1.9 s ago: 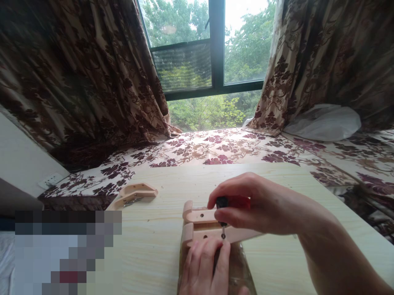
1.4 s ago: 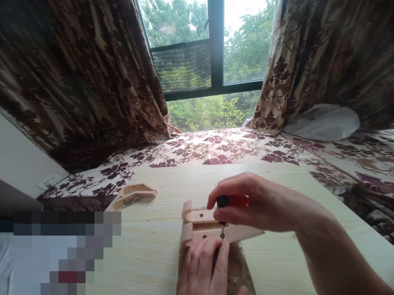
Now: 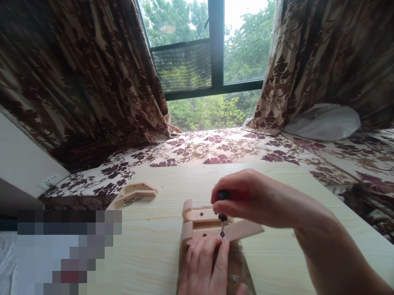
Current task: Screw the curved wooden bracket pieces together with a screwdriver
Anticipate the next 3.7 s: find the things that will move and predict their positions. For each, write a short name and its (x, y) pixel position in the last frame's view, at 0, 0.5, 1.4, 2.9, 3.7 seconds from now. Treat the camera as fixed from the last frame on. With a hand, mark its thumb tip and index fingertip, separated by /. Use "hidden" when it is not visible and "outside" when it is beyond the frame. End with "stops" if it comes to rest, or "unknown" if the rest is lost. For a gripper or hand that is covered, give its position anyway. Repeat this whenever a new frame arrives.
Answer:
red and black screwdriver: (223, 211) (222, 205) (215, 225) (218, 214) (216, 217)
small dark screw: (222, 234) (220, 233) (211, 244) (215, 242) (214, 244)
left hand: (235, 278)/(228, 243) (234, 276)/(227, 243) (229, 271)/(224, 238) stops
right hand: (215, 210)/(220, 212) (216, 203)/(220, 205) (217, 221)/(220, 228) (212, 205)/(220, 208) (211, 208)/(218, 212)

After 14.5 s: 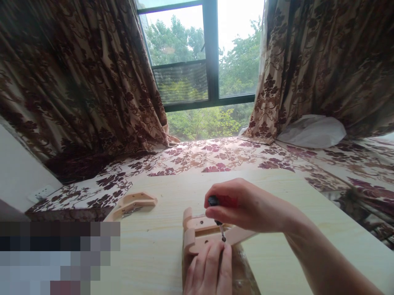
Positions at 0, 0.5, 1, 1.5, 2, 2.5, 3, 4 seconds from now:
left hand: (217, 263)/(229, 247) (217, 265)/(229, 247) (218, 263)/(228, 248) (217, 265)/(229, 247) (215, 271)/(228, 248) (219, 275)/(228, 247) stops
right hand: (208, 213)/(213, 215) (207, 207)/(222, 213) (209, 203)/(229, 209) (211, 200)/(226, 205) (210, 199)/(225, 204) (210, 204)/(217, 208) (216, 209)/(213, 209) (212, 213)/(210, 214)

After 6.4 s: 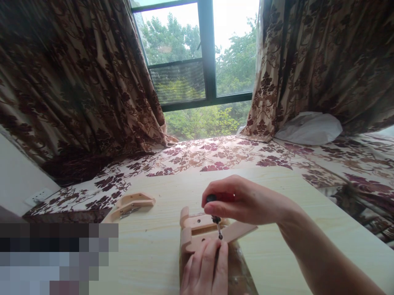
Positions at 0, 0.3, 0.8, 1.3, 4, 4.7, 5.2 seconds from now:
small dark screw: (220, 237) (220, 238) (220, 237) (220, 237) (210, 225) (214, 229) (214, 229)
left hand: (227, 280)/(225, 245) (218, 275)/(225, 244) (221, 275)/(225, 245) (216, 273)/(224, 245) (238, 285)/(224, 243) unknown
right hand: (205, 210)/(207, 213) (204, 198)/(214, 204) (203, 206)/(216, 209) (203, 205)/(221, 207) (221, 229)/(224, 237) (224, 216)/(221, 219) (223, 218)/(224, 220)

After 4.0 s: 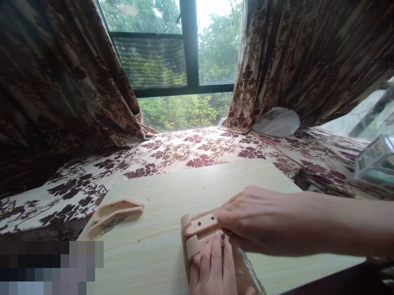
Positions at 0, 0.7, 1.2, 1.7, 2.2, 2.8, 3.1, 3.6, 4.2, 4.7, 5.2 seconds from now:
red and black screwdriver: (227, 232) (224, 220) (225, 222) (226, 234) (225, 226) (225, 220) (224, 225) (225, 226) (224, 221) stops
right hand: (235, 239)/(238, 247) (232, 222)/(228, 225) (231, 225)/(231, 226) (232, 228)/(232, 231) (234, 225)/(234, 222) (229, 221)/(226, 217) (225, 222)/(229, 220) (230, 224)/(236, 224) (227, 219)/(229, 220) (229, 220)/(231, 224) (228, 219)/(234, 221)

